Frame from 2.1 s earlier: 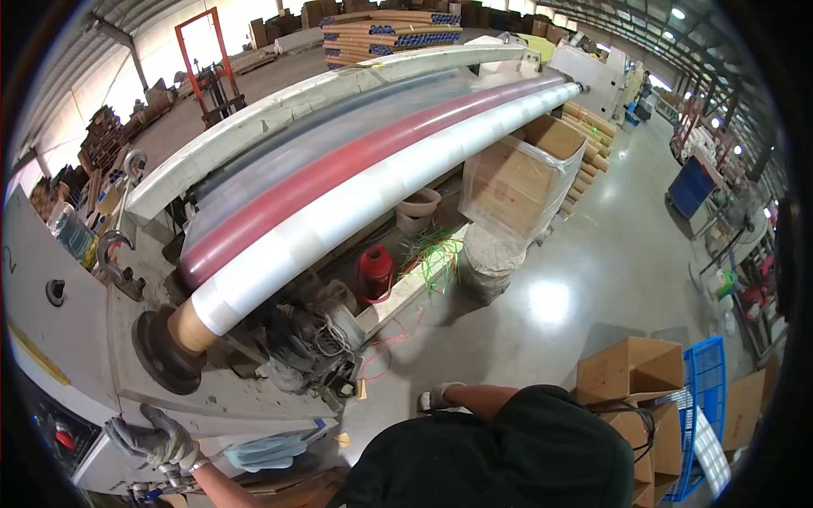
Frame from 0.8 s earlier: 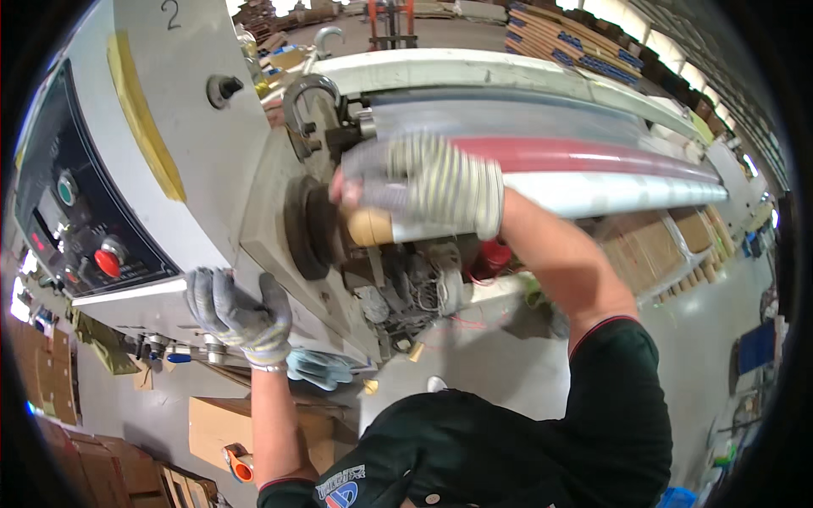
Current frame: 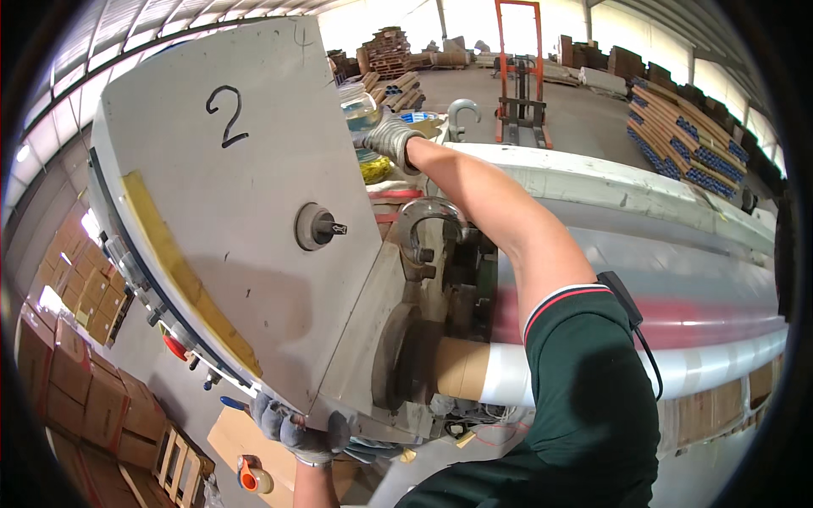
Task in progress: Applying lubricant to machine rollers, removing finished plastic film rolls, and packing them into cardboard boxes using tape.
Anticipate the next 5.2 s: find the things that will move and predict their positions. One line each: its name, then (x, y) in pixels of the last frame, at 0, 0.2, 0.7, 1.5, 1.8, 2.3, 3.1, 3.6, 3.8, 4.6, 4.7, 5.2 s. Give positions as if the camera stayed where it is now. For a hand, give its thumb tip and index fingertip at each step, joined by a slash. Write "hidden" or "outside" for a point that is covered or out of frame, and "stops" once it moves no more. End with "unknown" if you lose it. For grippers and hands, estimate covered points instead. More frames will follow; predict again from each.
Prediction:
glass jar of green tea: (363, 133) (365, 133) (431, 102) outside outside outside hidden hidden hidden hidden hidden hidden
left hand: (334, 415)/(296, 410) (335, 407)/(296, 400) (338, 406)/(302, 403) (334, 393)/(304, 389) (338, 392)/(305, 385) (330, 388)/(301, 384) (328, 393)/(300, 390) (335, 401)/(298, 394) (335, 398)/(300, 391) (330, 389)/(301, 386) (330, 389)/(301, 387) (331, 399)/(297, 395)
right hand: (337, 142)/(347, 119) (341, 139)/(351, 113) (410, 101)/(430, 74) outside outside outside unknown

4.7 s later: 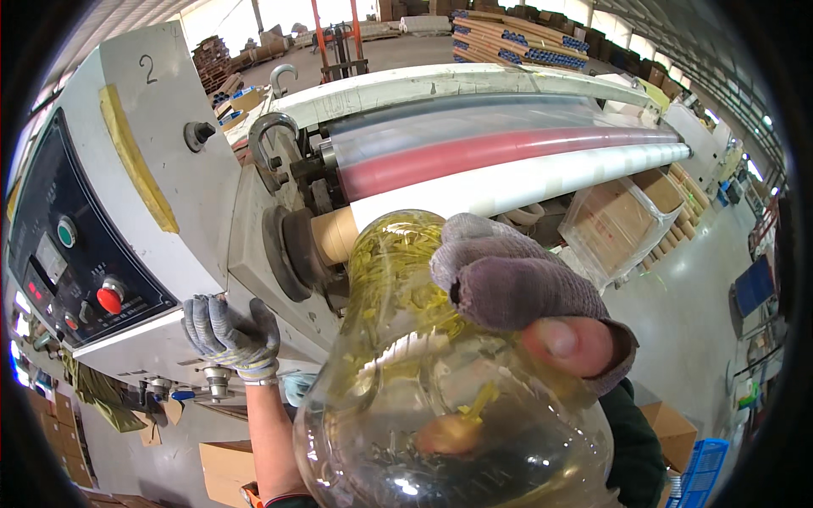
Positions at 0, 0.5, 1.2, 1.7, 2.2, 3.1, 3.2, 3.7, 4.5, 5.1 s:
glass jar of green tea: (442, 375) (453, 370) (469, 372) (478, 368) (473, 340) (507, 216) (422, 85) (274, 54) (214, 111) hidden
right hand: (541, 377)/(411, 293) (570, 421)/(430, 301) (528, 252)/(401, 243) (581, 315)/(433, 256) (582, 328)/(454, 252) (500, 173)/(437, 92) (421, 135)/(374, 60) (257, 60)/(268, 33) (203, 114)/(213, 98) (230, 337)/(212, 327)

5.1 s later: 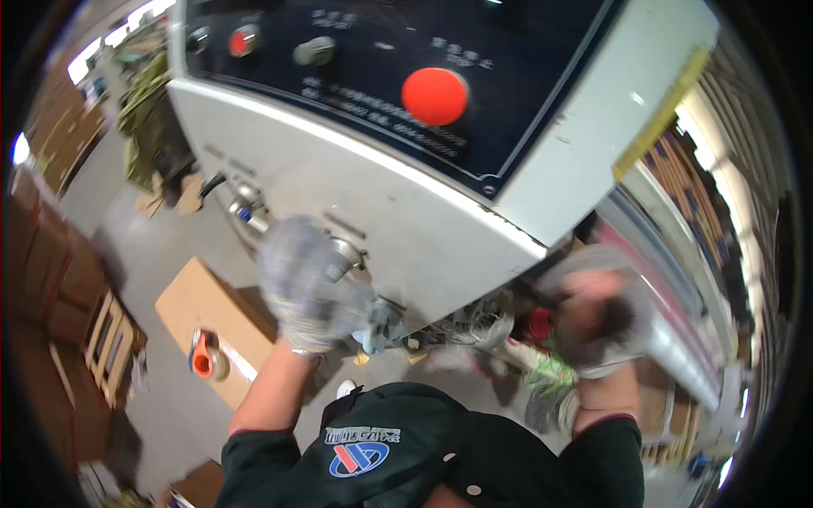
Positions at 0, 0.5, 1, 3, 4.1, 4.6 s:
long white plastic film roll: (673, 356) (673, 356) (673, 356) (653, 326) (645, 372) (653, 399)
left hand: (363, 280)/(337, 246) (242, 217)/(240, 192) (238, 212)/(234, 186) (594, 320)/(577, 286) (646, 335)/(620, 322) (682, 355)/(668, 343)
right hand: (554, 304)/(558, 283) (259, 246)/(262, 221) (263, 241)/(268, 230) (664, 264)/(659, 252) (673, 350)/(668, 343) (713, 399)/(713, 397)

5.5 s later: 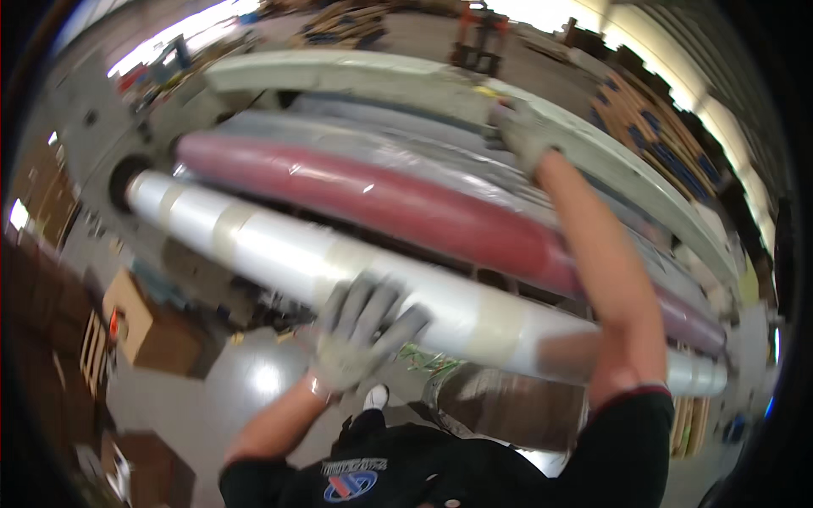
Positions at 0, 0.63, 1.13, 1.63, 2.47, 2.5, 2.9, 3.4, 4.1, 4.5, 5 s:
long white plastic film roll: (413, 302) (318, 273) (538, 300) (647, 338) (738, 392) (735, 390) hidden hidden hidden hidden hidden
left hand: (401, 325)/(412, 311) (268, 218)/(263, 211) (445, 345)/(449, 299) (552, 325)/(533, 290) (706, 398)/(707, 384) (715, 398)/(717, 382) (721, 416)/(718, 397) outside unknown
right hand: (492, 114)/(495, 108) (511, 345)/(477, 302) (466, 281)/(479, 278) (716, 368)/(713, 363) (737, 388)/(730, 374) (739, 391)/(734, 377) (732, 432)/(733, 427) (708, 463)/(709, 457) outside outside unknown

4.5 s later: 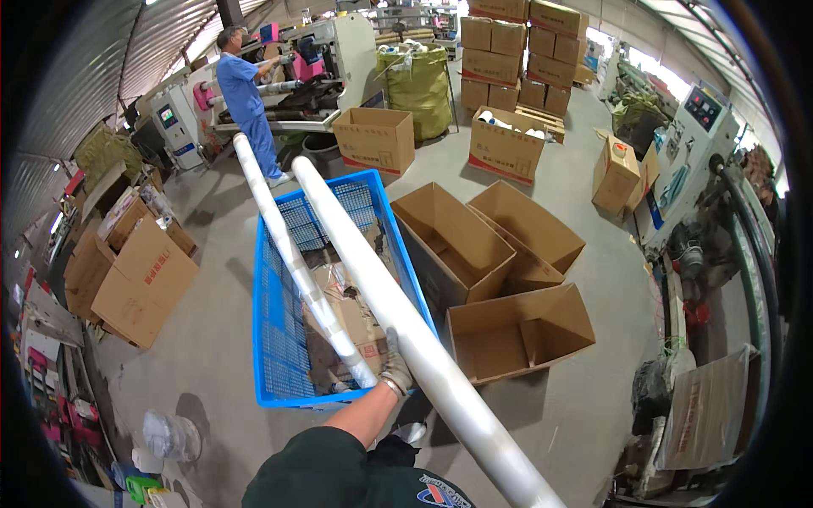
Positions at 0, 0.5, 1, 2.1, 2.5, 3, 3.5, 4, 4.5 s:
long white plastic film roll: (406, 328) (354, 269) (372, 257) (350, 251) (339, 169) stops
left hand: (390, 333)/(418, 332) (386, 334)/(398, 338) (414, 378)/(397, 371) (396, 383)/(392, 382) (458, 399)/(450, 399) (548, 413)/(539, 414) (576, 377)/(567, 378) (597, 305)/(588, 308) (601, 286)/(596, 295)
right hand: outside (419, 407)/(414, 405) (473, 470)/(478, 469) (521, 480)/(518, 482) (546, 485)/(543, 486) (625, 480)/(621, 481) (659, 410)/(655, 415) (664, 330)/(661, 334) (661, 270)/(659, 274)

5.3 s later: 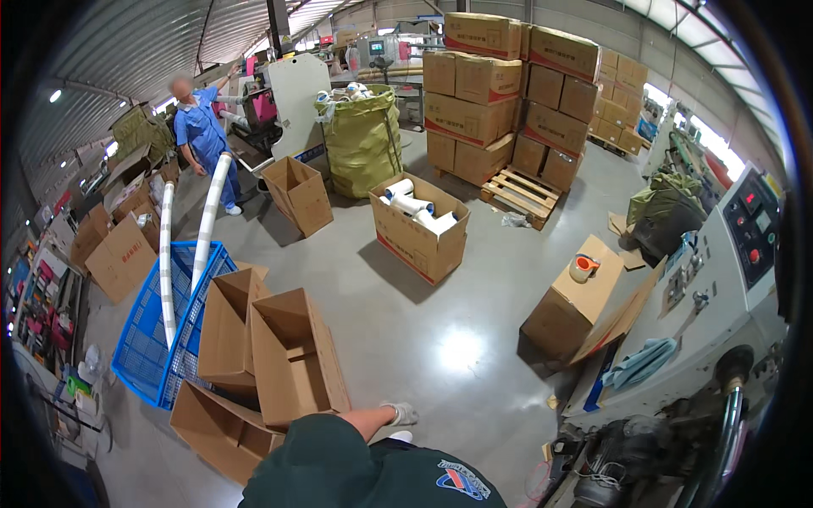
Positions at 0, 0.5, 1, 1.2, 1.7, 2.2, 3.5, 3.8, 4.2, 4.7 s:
left hand: (416, 420)/(413, 417) (417, 426)/(413, 425) (468, 409)/(464, 412) (515, 397)/(512, 401) (527, 402)/(522, 404) (675, 461)/(670, 469) (705, 436)/(700, 448) (662, 471)/(656, 475) (571, 458)/(569, 459) (517, 496)/(514, 492)
right hand: (501, 498)/(497, 501) outside outside (552, 502)/(547, 507) unknown

